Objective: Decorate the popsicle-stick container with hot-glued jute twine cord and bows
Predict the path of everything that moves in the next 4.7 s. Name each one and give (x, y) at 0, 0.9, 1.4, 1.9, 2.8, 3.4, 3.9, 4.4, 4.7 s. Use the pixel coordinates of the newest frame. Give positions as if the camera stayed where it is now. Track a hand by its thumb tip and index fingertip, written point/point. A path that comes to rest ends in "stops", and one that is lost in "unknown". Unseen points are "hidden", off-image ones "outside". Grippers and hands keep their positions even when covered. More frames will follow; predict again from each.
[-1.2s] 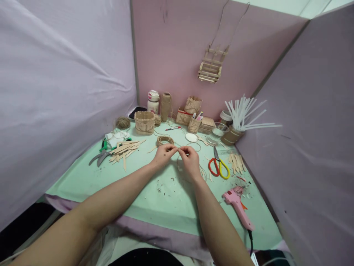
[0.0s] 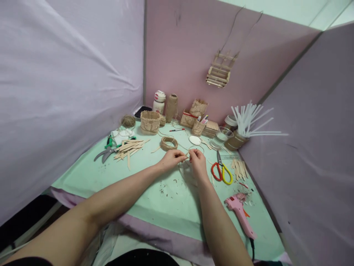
jute twine strand: (188, 157) (186, 152) (185, 152) (185, 154) (188, 158) (184, 151) stops
left hand: (187, 157)/(186, 159) (187, 154)/(188, 154) (187, 151)/(185, 155) (187, 154)/(184, 156) (190, 158)/(188, 158) (183, 150)/(182, 151) stops

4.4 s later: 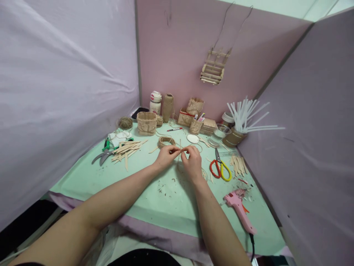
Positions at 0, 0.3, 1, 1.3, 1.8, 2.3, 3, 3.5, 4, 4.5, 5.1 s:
jute twine strand: (181, 151) (182, 149) (183, 152) (183, 152) (181, 151) (181, 152) (182, 151) (181, 151) (180, 150) (181, 151) (186, 158)
left hand: (181, 151)/(182, 152) (182, 150)/(182, 150) (182, 152)/(183, 153) (182, 151)/(183, 153) (181, 150)/(180, 153) (181, 151)/(180, 153) (182, 150)/(181, 152) (181, 151)/(179, 153) (181, 149)/(179, 150) (183, 152)/(181, 153) (185, 159)/(184, 160)
right hand: (184, 152)/(181, 152) (183, 149)/(183, 150) (184, 150)/(184, 151) (185, 150)/(184, 151) (182, 150)/(182, 152) (182, 150)/(182, 153) (183, 151)/(182, 152) (183, 151)/(182, 153) (182, 149)/(181, 151) (183, 149)/(182, 152) (190, 150)/(189, 152)

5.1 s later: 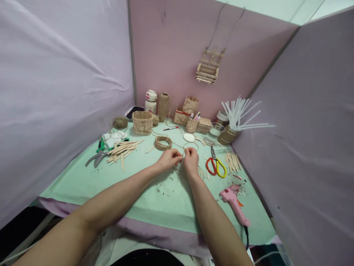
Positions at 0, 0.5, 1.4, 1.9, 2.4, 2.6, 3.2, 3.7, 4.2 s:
jute twine strand: (183, 157) (181, 150) (183, 153) (183, 154) (178, 148) (183, 147) (183, 151) (184, 151) (186, 151)
left hand: (182, 158)/(181, 159) (182, 152)/(181, 152) (185, 154)/(183, 157) (185, 154)/(184, 157) (181, 149)/(181, 151) (184, 148)/(185, 150) (182, 153)/(183, 156) stops
right hand: (187, 149)/(186, 151) (189, 145)/(184, 150) (183, 147)/(182, 150) (184, 145)/(182, 150) (179, 148)/(178, 146) (186, 146)/(183, 145) (183, 148)/(185, 147) (186, 147)/(186, 146) (203, 141)/(200, 143)

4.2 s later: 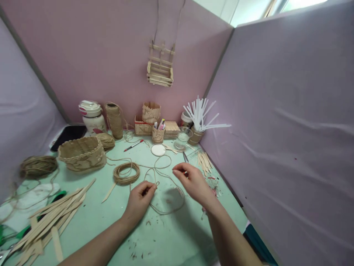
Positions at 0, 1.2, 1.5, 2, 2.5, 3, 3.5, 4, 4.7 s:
jute twine strand: (158, 185) (156, 182) (146, 174) (151, 180) stops
left hand: (156, 185)/(154, 192) (153, 184)/(153, 190) (145, 177)/(149, 178) (150, 178)/(153, 180) (150, 181)/(152, 185) (151, 181)/(153, 183) (151, 182)/(154, 184) (150, 182)/(152, 185) (150, 182)/(151, 183)
right hand: (175, 169)/(172, 172) (182, 154)/(182, 157) (155, 171)/(153, 175) (155, 174)/(152, 177) (158, 178)/(148, 175) (154, 176)/(154, 180) stops

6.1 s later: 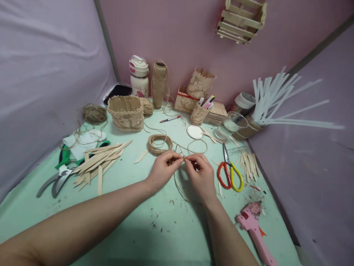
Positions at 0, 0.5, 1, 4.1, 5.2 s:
jute twine strand: (184, 158) (183, 162) (186, 158) (180, 170) (184, 171)
right hand: (187, 159)/(184, 161) (187, 163)/(184, 164) (189, 158)/(188, 160) (192, 158)/(192, 162) (183, 161)/(183, 165)

